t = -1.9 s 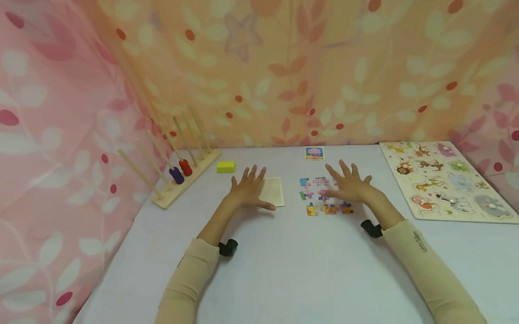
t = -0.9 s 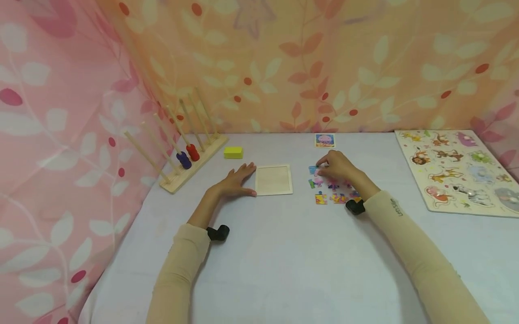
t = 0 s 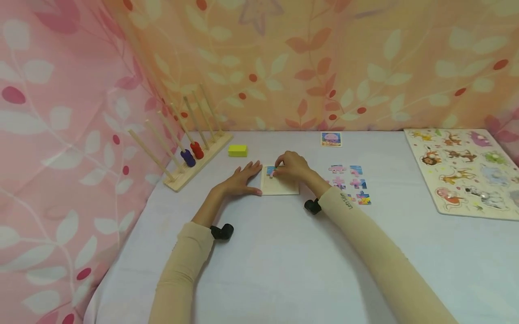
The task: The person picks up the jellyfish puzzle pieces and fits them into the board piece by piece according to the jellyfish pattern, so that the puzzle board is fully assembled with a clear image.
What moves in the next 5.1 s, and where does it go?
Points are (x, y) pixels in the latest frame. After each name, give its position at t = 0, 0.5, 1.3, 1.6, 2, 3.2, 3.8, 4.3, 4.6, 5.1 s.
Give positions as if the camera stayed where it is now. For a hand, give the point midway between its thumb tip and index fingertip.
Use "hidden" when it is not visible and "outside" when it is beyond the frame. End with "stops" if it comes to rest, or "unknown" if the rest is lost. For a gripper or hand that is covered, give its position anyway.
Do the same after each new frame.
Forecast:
pink jellyfish head edge puzzle piece: (337, 168) (337, 168) (337, 168) (337, 168) (337, 168) (328, 164) (282, 171) (278, 170) stops
right hand: (273, 171) (271, 171) (275, 163) (299, 155) (342, 163) (331, 165) (286, 170) (279, 168) stops

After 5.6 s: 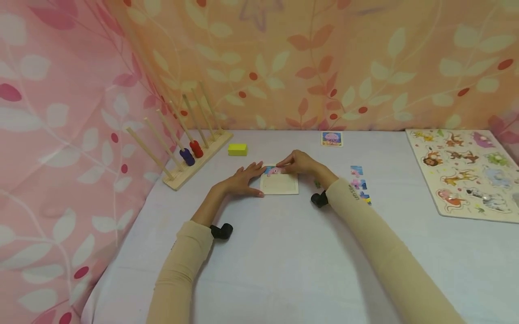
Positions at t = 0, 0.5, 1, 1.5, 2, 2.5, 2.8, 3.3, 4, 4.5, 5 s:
blue corner puzzle piece with pink on its left: (357, 169) (357, 169) (357, 169) (358, 170) (358, 170) (325, 160) (296, 161) (291, 169) stops
right hand: (278, 167) (330, 151) (363, 166) (361, 170) (361, 171) (327, 161) (299, 162) (292, 170) (287, 170) (287, 170) (297, 166)

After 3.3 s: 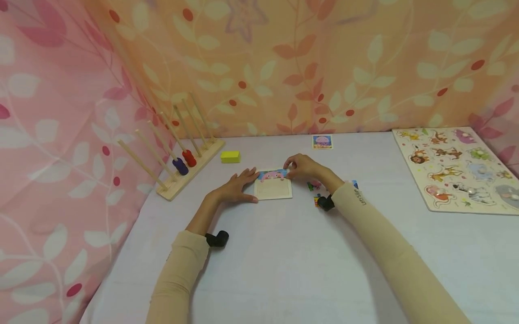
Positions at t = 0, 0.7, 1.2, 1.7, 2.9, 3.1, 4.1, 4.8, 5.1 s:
green and pink edge puzzle piece: (314, 185) (314, 185) (314, 185) (314, 185) (314, 186) (314, 185) (291, 181) (263, 181) (263, 182)
right hand: (285, 173) (280, 174) (280, 174) (289, 169) (316, 185) (316, 185) (293, 177) (265, 183) (264, 182)

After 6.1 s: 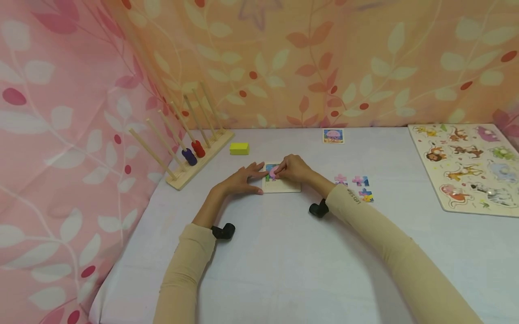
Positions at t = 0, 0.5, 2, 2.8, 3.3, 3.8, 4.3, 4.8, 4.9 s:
pink jellyfish center puzzle piece: (341, 179) (341, 179) (341, 179) (341, 179) (342, 181) (325, 172) (285, 175) (280, 175) (280, 176)
right hand: (274, 175) (275, 177) (303, 166) (344, 180) (347, 182) (329, 172) (289, 177) (282, 175) (280, 175)

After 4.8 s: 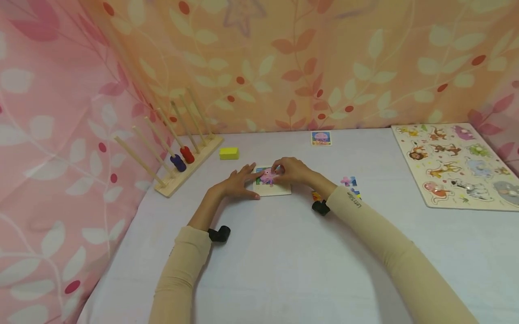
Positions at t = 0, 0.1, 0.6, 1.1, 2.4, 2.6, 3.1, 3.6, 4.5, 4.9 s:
pink and dark blue edge puzzle piece: hidden hidden hidden hidden (349, 181) (350, 180) (349, 181) (311, 177) (282, 177) (281, 178)
right hand: (272, 178) (270, 178) (268, 180) (268, 181) (347, 174) (349, 179) (355, 182) (317, 179) (285, 178) (282, 177)

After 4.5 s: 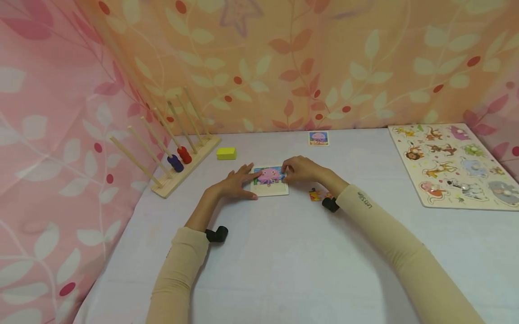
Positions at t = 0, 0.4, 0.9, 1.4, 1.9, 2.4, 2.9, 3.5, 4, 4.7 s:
yellow and orange corner puzzle piece: (315, 195) (315, 195) (315, 195) (315, 195) (315, 195) (315, 195) (314, 197) (312, 197) (277, 186) (258, 187)
right hand: (283, 178) (279, 178) (276, 180) (276, 179) (285, 178) (314, 198) (316, 200) (315, 200) (280, 187) (260, 190)

